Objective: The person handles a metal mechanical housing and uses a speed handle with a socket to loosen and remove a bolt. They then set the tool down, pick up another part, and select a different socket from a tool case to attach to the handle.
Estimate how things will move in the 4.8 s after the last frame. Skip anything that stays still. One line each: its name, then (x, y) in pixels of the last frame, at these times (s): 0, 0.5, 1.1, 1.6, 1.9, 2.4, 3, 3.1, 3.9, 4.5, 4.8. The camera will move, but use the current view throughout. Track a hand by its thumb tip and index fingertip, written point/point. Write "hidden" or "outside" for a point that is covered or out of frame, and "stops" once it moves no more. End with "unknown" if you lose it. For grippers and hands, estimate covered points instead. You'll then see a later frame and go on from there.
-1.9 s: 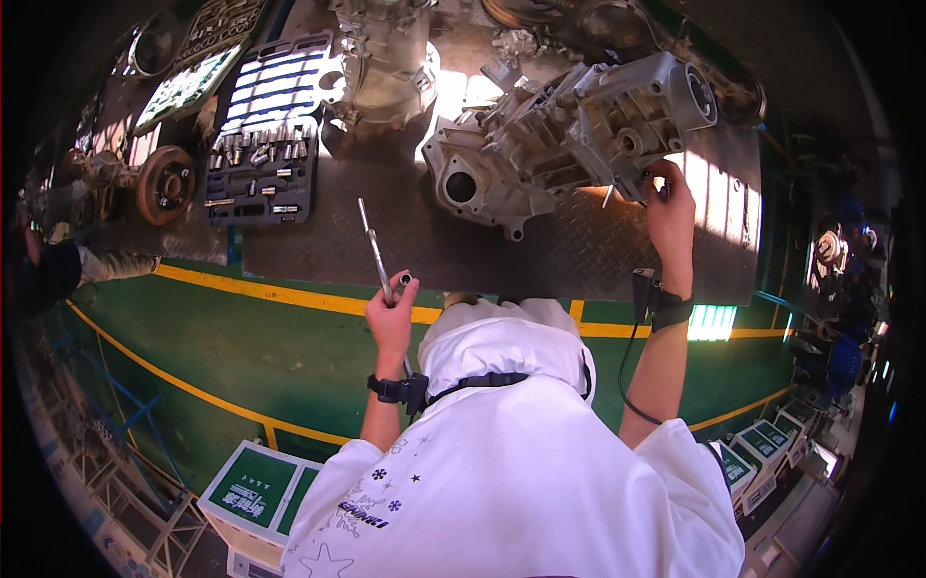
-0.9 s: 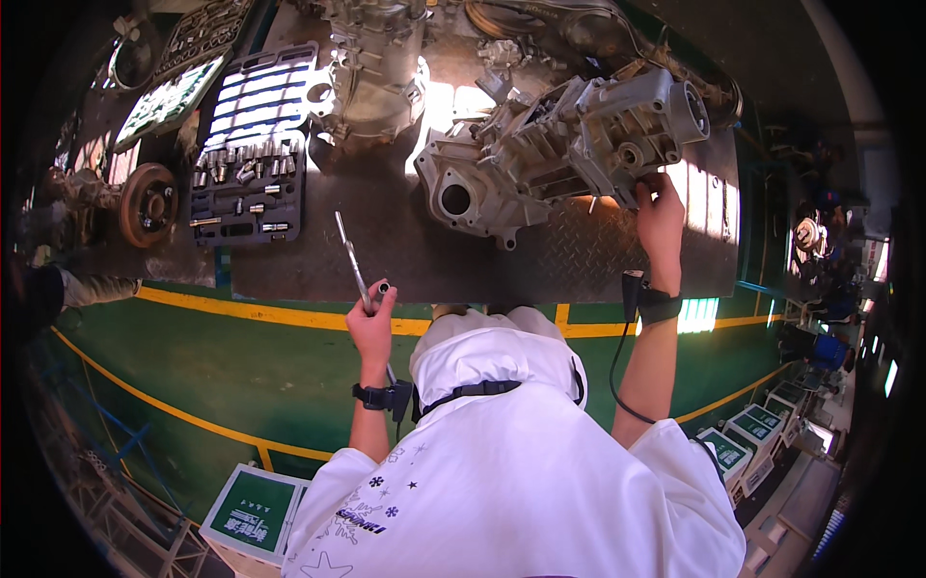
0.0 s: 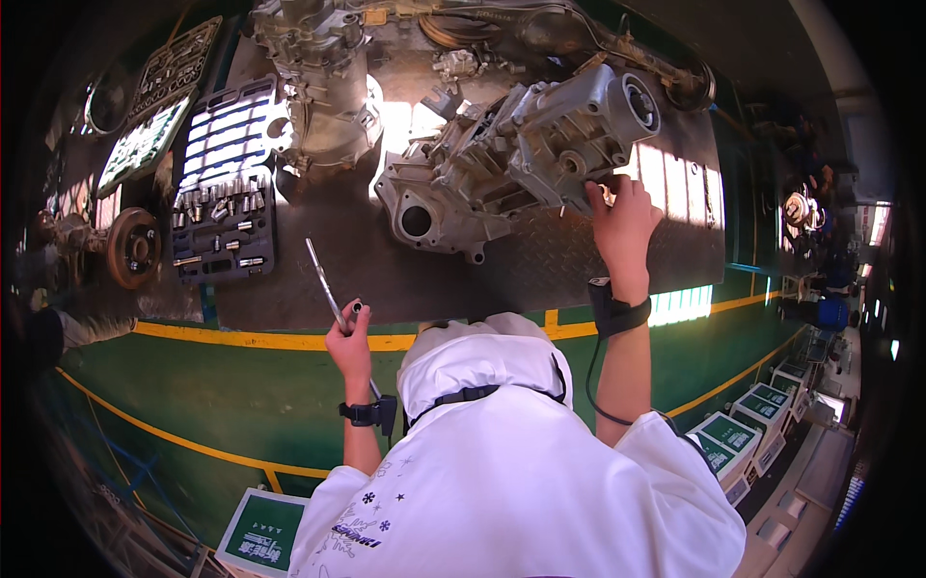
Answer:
chrome cranked speed handle: (339, 315) (369, 319) (407, 353) (458, 383) (467, 383) (477, 376) (491, 363) (492, 363) (491, 363) (476, 363) (457, 368)
short chrome socket: (356, 309) (386, 312) (423, 349) (466, 384) (475, 384) (485, 374) hidden hidden hidden hidden hidden
left hand: (364, 306)/(358, 299) (397, 309)/(388, 303) (434, 344)/(420, 340) (475, 381)/(458, 379) (483, 380)/(465, 380) (494, 373)/(476, 375) (503, 365)/(483, 367) (504, 364)/(484, 366) (504, 364)/(483, 364) (490, 365)/(470, 364) (470, 371)/(449, 368)
right hand: (597, 185)/(606, 180) (589, 190)/(597, 182) (584, 196)/(593, 182) (580, 200)/(588, 184) (584, 199)/(588, 183) (581, 203)/(588, 186) (583, 190)/(585, 178) (580, 191)/(582, 179) (581, 192)/(585, 179) (585, 186)/(587, 175) (588, 190)/(588, 177)

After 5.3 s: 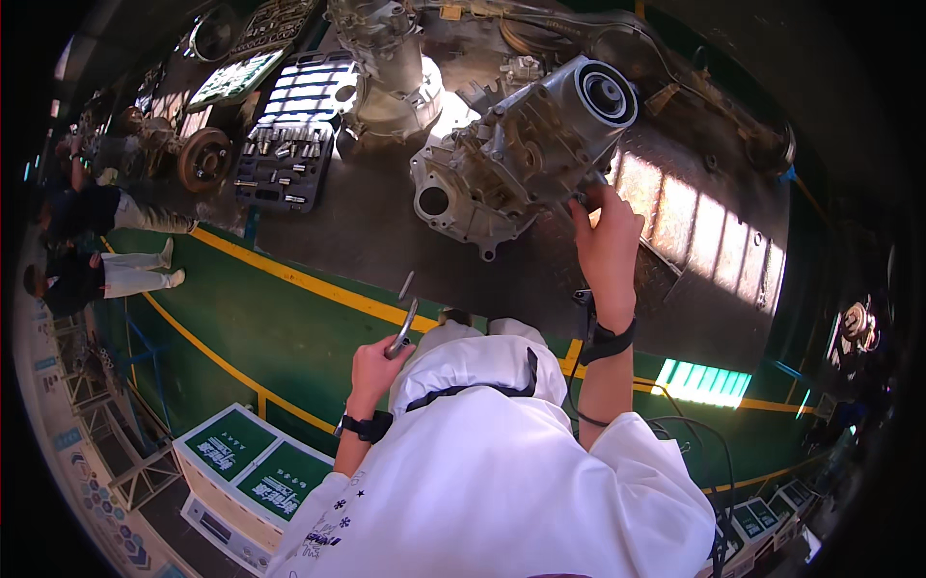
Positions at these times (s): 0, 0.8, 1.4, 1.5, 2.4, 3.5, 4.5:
chrome cranked speed handle: (399, 340) (413, 313) (493, 321) (504, 316) (575, 239) (634, 391) (626, 416)
short chrome socket: hidden hidden hidden hidden (576, 329) (627, 349) (668, 345)
small steel bolt: hidden (597, 243) (596, 279) stops
left hand: (412, 345)/(401, 339) (421, 323)/(414, 310) (493, 327)/(493, 312) (508, 324)/(507, 309) (590, 233)/(570, 263) (653, 394)/(633, 361) (644, 424)/(620, 388)
right hand: (580, 201)/(590, 188) (607, 227)/(605, 232) (564, 287)/(562, 280) (543, 300)/(534, 297) (577, 333)/(568, 316) (640, 343)/(629, 338) (685, 340)/(670, 331)

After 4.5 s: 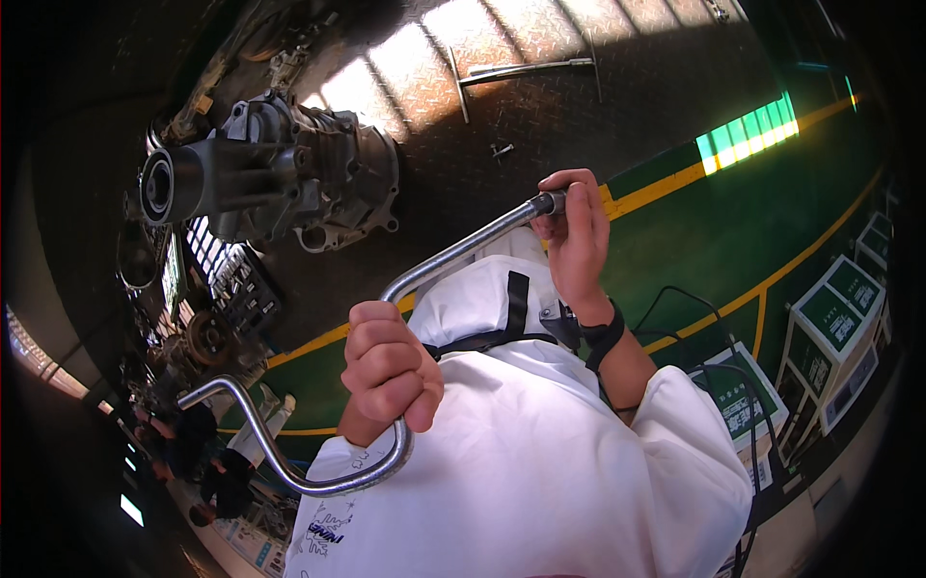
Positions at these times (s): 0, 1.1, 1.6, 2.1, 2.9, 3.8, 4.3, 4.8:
chrome cranked speed handle: (401, 426) (301, 442) (283, 455) (240, 397) (256, 429) (286, 453) (270, 445) (264, 462)
short chrome socket: (554, 202) (494, 240) (463, 254) (433, 327) (372, 271) (384, 265) (377, 287) (379, 287)
left hand: (435, 427)/(415, 373) (289, 412)/(328, 403) (246, 427)/(299, 424) (214, 377)/(262, 398) (232, 446)/(270, 426) (266, 445)/(298, 425) (245, 441)/(284, 423) (239, 465)/(281, 444)
right hand: (576, 177)/(544, 181) (499, 209)/(487, 218) (473, 232)/(464, 236) (422, 315)/(427, 310) (385, 276)/(356, 251) (379, 262)/(375, 253) (372, 303)/(371, 273) (389, 303)/(360, 285)

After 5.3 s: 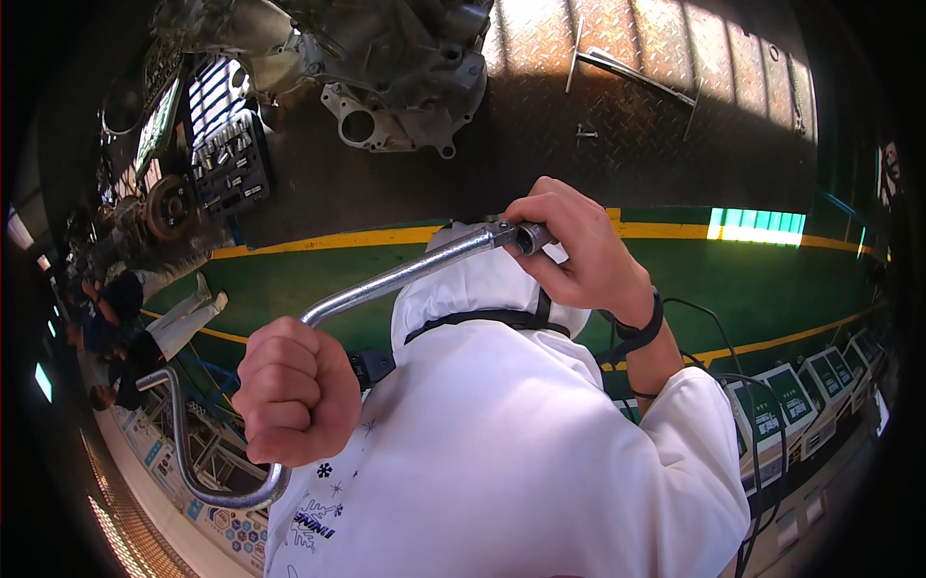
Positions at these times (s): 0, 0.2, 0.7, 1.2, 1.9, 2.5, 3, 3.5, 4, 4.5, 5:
chrome cranked speed handle: (282, 441) (288, 443) (289, 432) (299, 431) (350, 276) (754, 201) outside hidden hidden hidden hidden
short chrome socket: (532, 237) (533, 235) (540, 254) hidden hidden (358, 104) outside outside hidden hidden hidden
left hand: (246, 461)/(303, 412) (254, 464)/(307, 410) (264, 433)/(317, 412) (288, 406)/(325, 406) (441, 213)/(408, 254) (332, 201)/(274, 157) (373, 74)/(279, 17) outside (617, 27)/outside unknown
right hand: (520, 244)/(510, 219) (520, 241)/(514, 215) (515, 238)/(525, 230) (510, 280)/(511, 278) (500, 267)/(470, 145) unknown

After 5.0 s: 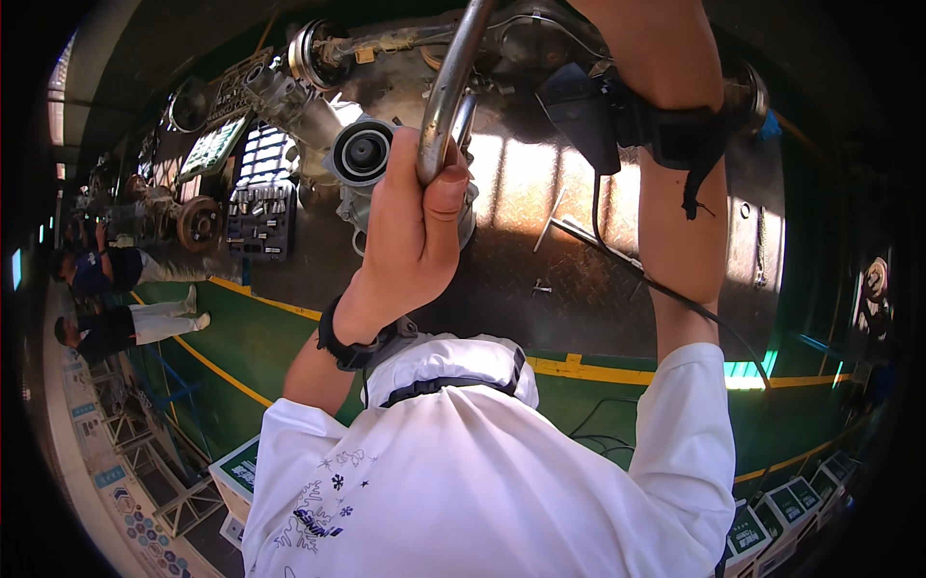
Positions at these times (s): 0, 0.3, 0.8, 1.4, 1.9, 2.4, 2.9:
chrome cranked speed handle: (438, 144) (344, 105) (394, 13) (446, 101) (447, 137) (301, 84) (232, 99)
short chrome socket: (447, 121) (471, 135) (456, 116) hidden hidden hidden hidden
left hand: (449, 168)/(443, 163) (344, 93)/(359, 94) (407, 7)/(408, 4) (533, 97)/(519, 80) (493, 110)/(483, 108) (395, 80)/(299, 44) (429, 33)/(396, 10)

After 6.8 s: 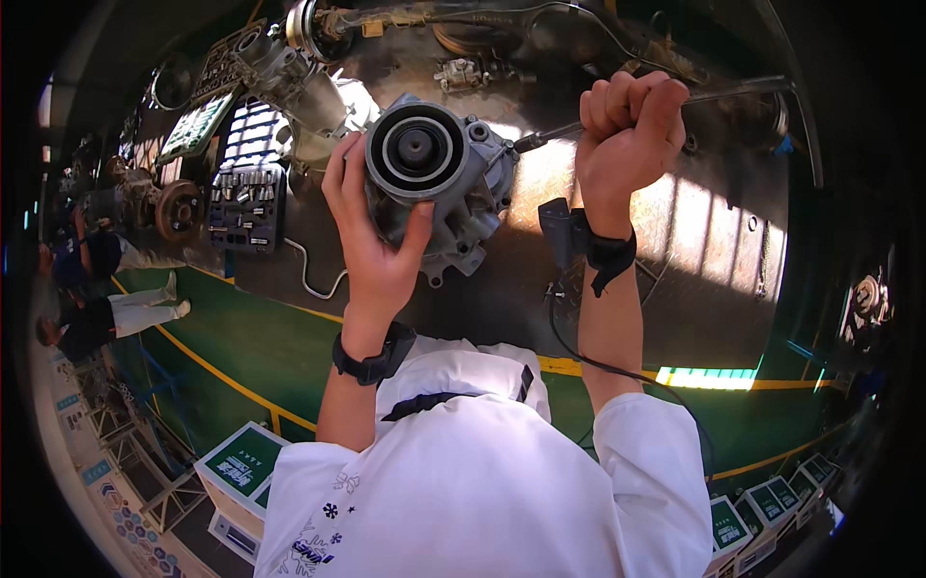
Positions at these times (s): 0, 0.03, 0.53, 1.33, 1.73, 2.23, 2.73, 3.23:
slim T-handle socket wrench: (651, 104) (651, 98) (615, 77) (439, 26) (431, 37) (698, 244) (650, 251) (620, 237)
dark T-handle wrench with large socket: (645, 270) (645, 270) (645, 270) (645, 270) (645, 270) (645, 270) (645, 270) (622, 241)
left hand: (428, 197)/(363, 134) (429, 197)/(363, 134) (427, 198)/(358, 139) (343, 109)/outside (372, 60)/outside (374, 108)/(396, 84) (374, 123)/(393, 91) (390, 125)/(411, 96)
right hand: (683, 81)/(632, 108) (681, 77)/(631, 104) (627, 47)/(586, 83) (470, 58)/(460, 91) outside/(508, 35) (602, 249)/(598, 265) (578, 292)/(581, 303) (639, 265)/(640, 262)

